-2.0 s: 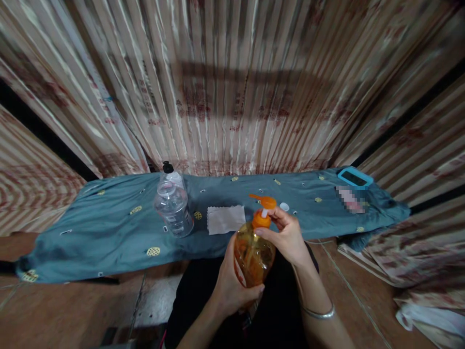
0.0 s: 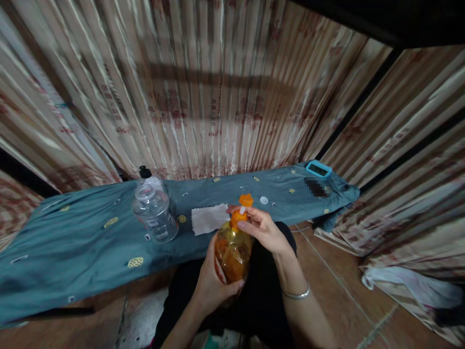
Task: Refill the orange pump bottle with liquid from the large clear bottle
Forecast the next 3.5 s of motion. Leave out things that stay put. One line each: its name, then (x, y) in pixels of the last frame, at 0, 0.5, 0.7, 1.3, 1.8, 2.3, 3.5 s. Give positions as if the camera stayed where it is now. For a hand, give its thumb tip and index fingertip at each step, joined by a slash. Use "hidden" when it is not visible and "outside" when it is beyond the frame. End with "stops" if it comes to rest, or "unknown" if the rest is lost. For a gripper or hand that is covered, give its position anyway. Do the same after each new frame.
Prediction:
orange translucent bottle: (229, 248) (235, 250) (236, 248) (235, 244) (230, 243) (224, 241) (217, 244)
orange pump head with tube: (240, 215) (248, 207) (258, 198) (294, 179) (296, 180) (301, 179) (266, 182)
right hand: (227, 229)/(230, 219) (241, 218)/(242, 206) (251, 210)/(255, 196) (303, 181)/(301, 173) (298, 179)/(298, 175) (298, 179)/(301, 175) (266, 187)/(260, 184)

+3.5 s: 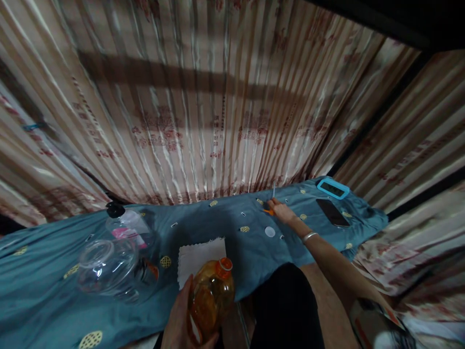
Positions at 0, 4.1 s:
orange translucent bottle: (211, 297) (208, 237)
orange pump head with tube: (272, 204) (274, 214)
left hand: (207, 322)/(189, 279) (219, 245)/(198, 219)
right hand: (273, 210)/(265, 206) (199, 262)/(206, 238)

